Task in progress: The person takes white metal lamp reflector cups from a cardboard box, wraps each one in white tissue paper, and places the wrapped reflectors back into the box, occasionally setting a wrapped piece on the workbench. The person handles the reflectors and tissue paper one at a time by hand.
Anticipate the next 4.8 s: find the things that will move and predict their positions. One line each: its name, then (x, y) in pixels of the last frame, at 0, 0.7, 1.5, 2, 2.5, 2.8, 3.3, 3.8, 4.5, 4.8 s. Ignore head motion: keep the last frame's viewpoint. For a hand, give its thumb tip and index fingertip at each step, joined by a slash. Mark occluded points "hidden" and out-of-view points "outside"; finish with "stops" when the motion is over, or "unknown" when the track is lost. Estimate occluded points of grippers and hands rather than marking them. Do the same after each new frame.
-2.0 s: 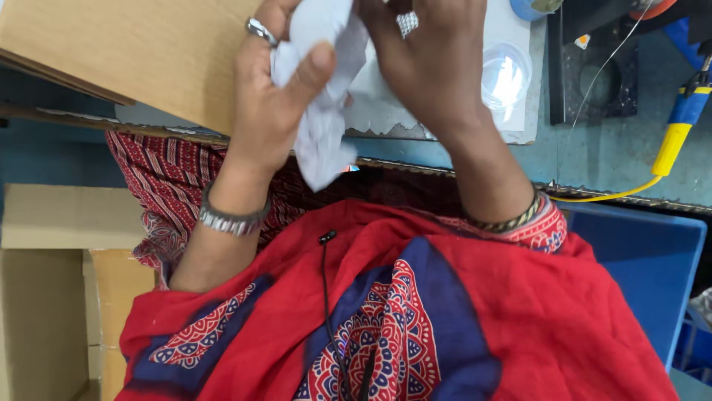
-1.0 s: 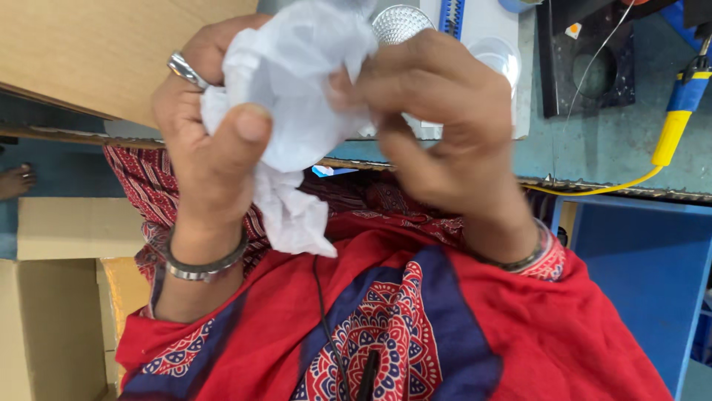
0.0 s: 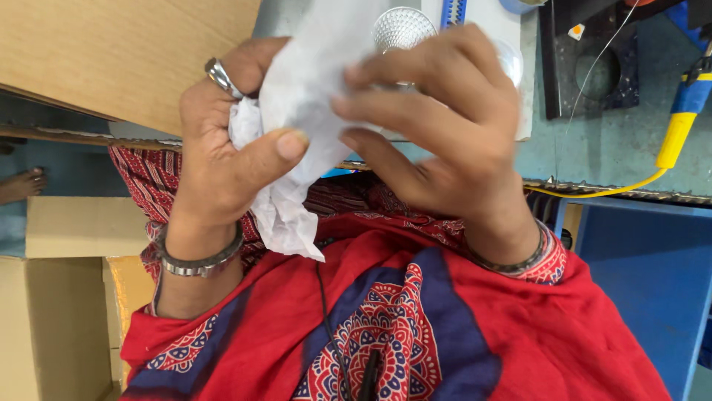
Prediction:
white reflector cup with faceted silver interior: (295, 106) (226, 54) (308, 68) (360, 118) (434, 119) (433, 86) (407, 36) stops
white tissue paper sheet: (306, 106) (248, 93) (308, 68) (289, 7) (230, 144) (243, 136) (257, 73) (247, 128) (303, 174) (302, 150)
white reflector cup with faceted silver interior: outside outside outside outside outside outside outside outside (317, 100) (309, 73)
white tissue paper sheet: outside outside outside outside outside outside outside outside (351, 96) (334, 84)
left hand: (297, 141)/(301, 66) (150, 53)/(189, 23) (296, 79)/(272, 62) outside/(251, 19) (177, 110)/(135, 108) (207, 120)/(164, 85) (331, 119)/(293, 83) (301, 97)/(267, 106) (279, 87)/(310, 56) (261, 54)/(300, 36)
right hand: (363, 118)/(370, 86) (346, 167)/(360, 159) (393, 45)/(408, 2) (361, 76)/(358, 13) (392, 179)/(386, 162) (423, 132)/(418, 132) (401, 53)/(397, 30) outside (445, 67)/(445, 51) (430, 118)/(408, 110)

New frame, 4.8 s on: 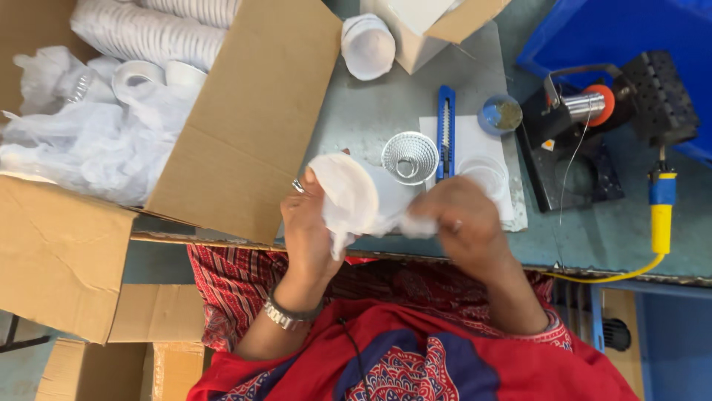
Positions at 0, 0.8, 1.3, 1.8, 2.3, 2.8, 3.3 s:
white tissue paper sheet: (338, 242) hidden hidden hidden (254, 219) (348, 244) (267, 239)
white reflector cup with faceted silver interior: (345, 192) (390, 212) (291, 200) (296, 203) (313, 209) (404, 234) (432, 171)
white tissue paper sheet: (362, 198) (397, 187) (305, 178) (312, 184) (318, 197) (402, 233) (345, 243)
left hand: (313, 177)/(339, 163) (360, 177)/(358, 187) (250, 178)/(271, 189) (260, 181)/(279, 188) (280, 177)/(285, 185) (399, 203)/(385, 185) (324, 195)/(290, 215)
right hand: (438, 214)/(419, 209) (469, 195)/(484, 157) (385, 258)/(383, 255) (390, 256)/(390, 255) (419, 303)/(416, 303) (433, 199)/(448, 187) (444, 159)/(449, 142)

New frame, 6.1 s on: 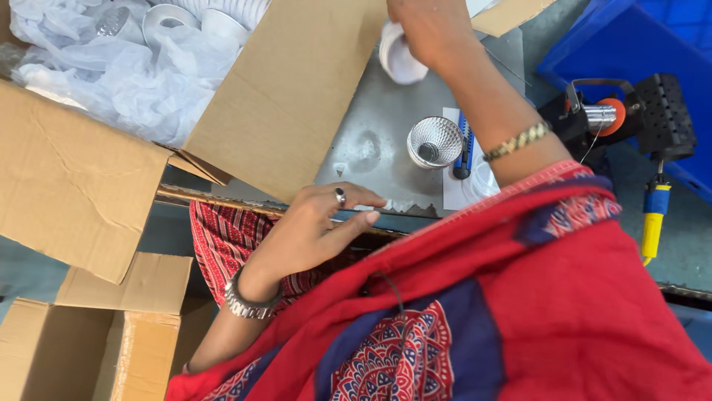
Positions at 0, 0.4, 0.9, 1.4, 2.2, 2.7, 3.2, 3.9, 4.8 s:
white reflector cup with faceted silver interior: hidden (364, 118) (365, 170) (358, 195) (370, 204) (400, 241) (389, 225) (441, 136) (441, 136)
white tissue paper sheet: hidden (364, 118) (365, 170) (359, 195) (377, 202) (402, 230) (384, 203) (91, 90) hidden
left hand: (371, 214)/(376, 202) (361, 186)/(354, 164) (361, 194)/(348, 141) (350, 204)/(347, 163) (336, 181)/(360, 170) (381, 208)/(390, 202) (354, 189)/(354, 192) (98, 91)/(71, 80) (175, 117)/(157, 128)

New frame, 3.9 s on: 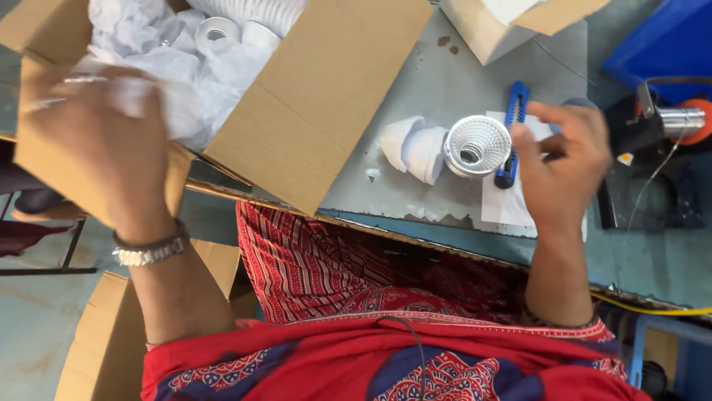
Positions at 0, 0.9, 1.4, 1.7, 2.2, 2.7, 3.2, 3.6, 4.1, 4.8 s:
white reflector cup with faceted silver interior: (425, 154) (425, 154) (396, 156) (407, 192) (392, 201) (387, 224) (367, 192) (386, 206) (410, 222) (380, 295)
white tissue paper sheet: (425, 154) (425, 154) (396, 156) (407, 191) (393, 200) (388, 223) (374, 198) (394, 211) (413, 221) (377, 239)
white reflector cup with faceted silver interior: hidden hidden (371, 155) (382, 165) stops
white tissue paper sheet: hidden hidden (371, 155) (382, 165) stops
white reflector cup with faceted silver interior: (397, 141) (397, 141) (363, 154) (383, 149) stops
white tissue paper sheet: (397, 141) (397, 141) (363, 154) (383, 149) stops
left hand: (155, 103)/(135, 94) (218, 126)/(203, 135) (365, 221)/(353, 183) (405, 242)/(387, 164) (402, 220)/(406, 189) (355, 168)/(368, 156) (331, 176)/(369, 159) (358, 179)/(380, 173) (388, 194)/(400, 180) (337, 174)/(344, 193)
right hand: (513, 127)/(528, 113) (410, 179)/(427, 176) (380, 192)/(399, 188) (395, 227)/(416, 216) (372, 238)/(375, 211) (390, 252)/(405, 255) (387, 245)/(395, 232) (402, 246)/(421, 190) (415, 241)/(436, 203) (404, 292)/(387, 258)

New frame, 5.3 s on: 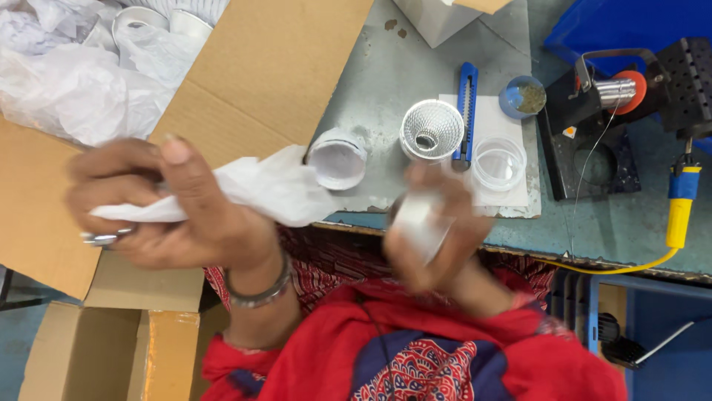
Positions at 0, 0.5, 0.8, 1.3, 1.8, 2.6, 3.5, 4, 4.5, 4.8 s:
white reflector cup with faceted silver interior: (421, 223) (432, 127) (432, 127) (432, 127) (432, 127) (432, 127) (432, 127) hidden hidden hidden
white tissue paper sheet: (261, 189) (285, 254) (314, 251) (350, 269) (357, 246) (336, 288) (356, 270) (309, 244) hidden hidden
white reflector cup with faceted silver interior: (337, 163) (331, 161) (336, 154) (345, 187) (334, 182) (329, 211) (336, 193) (431, 136) (434, 118) (434, 118)
white tissue paper sheet: (337, 163) (331, 161) (336, 154) (345, 187) (334, 182) (329, 173) (332, 170) (279, 193) hidden hidden
white reflector cup with faceted silver interior: (337, 143) (326, 143) (321, 143) (355, 117) stops
white tissue paper sheet: (337, 143) (326, 143) (321, 143) (355, 117) stops
left hand: (185, 139)/(183, 185) (293, 195)/(266, 182) (326, 193)/(317, 180) (334, 212)/(333, 155) (368, 213)/(328, 161) (312, 197)/(327, 192) (292, 172)/(307, 188) (248, 192)/(235, 188) unknown
right hand: (385, 225)/(426, 194) (341, 168)/(337, 134) (348, 138)/(339, 124) (354, 181)/(344, 146) (335, 178)/(337, 140) (369, 224)/(365, 193) (403, 203)/(382, 193) (450, 120)/(458, 105) (452, 94)/(466, 73) (352, 161)/(344, 140)

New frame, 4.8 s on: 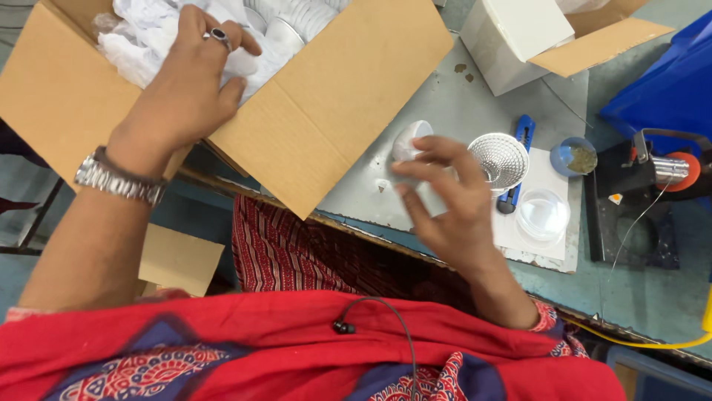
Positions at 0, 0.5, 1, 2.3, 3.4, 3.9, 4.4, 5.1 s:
white reflector cup with faceted silver interior: (413, 144) (419, 143) (413, 151) (427, 188) (414, 201) (445, 214) (496, 154) (496, 154)
white tissue paper sheet: (413, 144) (419, 143) (412, 150) (427, 186) (437, 184) (434, 205) (308, 178) (207, 60)
left hand: (234, 85)/(243, 59) (287, 116)/(239, 142) (255, 120)/(206, 107) (458, 225)/(438, 158) (422, 236)/(408, 153) (399, 214)/(384, 209) (293, 197)/(253, 185) (225, 98)/(221, 0)
right hand: (404, 186)/(405, 165) (405, 173)/(407, 160) (399, 177)/(403, 158) (417, 222)/(436, 211) (418, 230)/(462, 155) (471, 195)/(482, 170) (498, 176)/(563, 112) outside

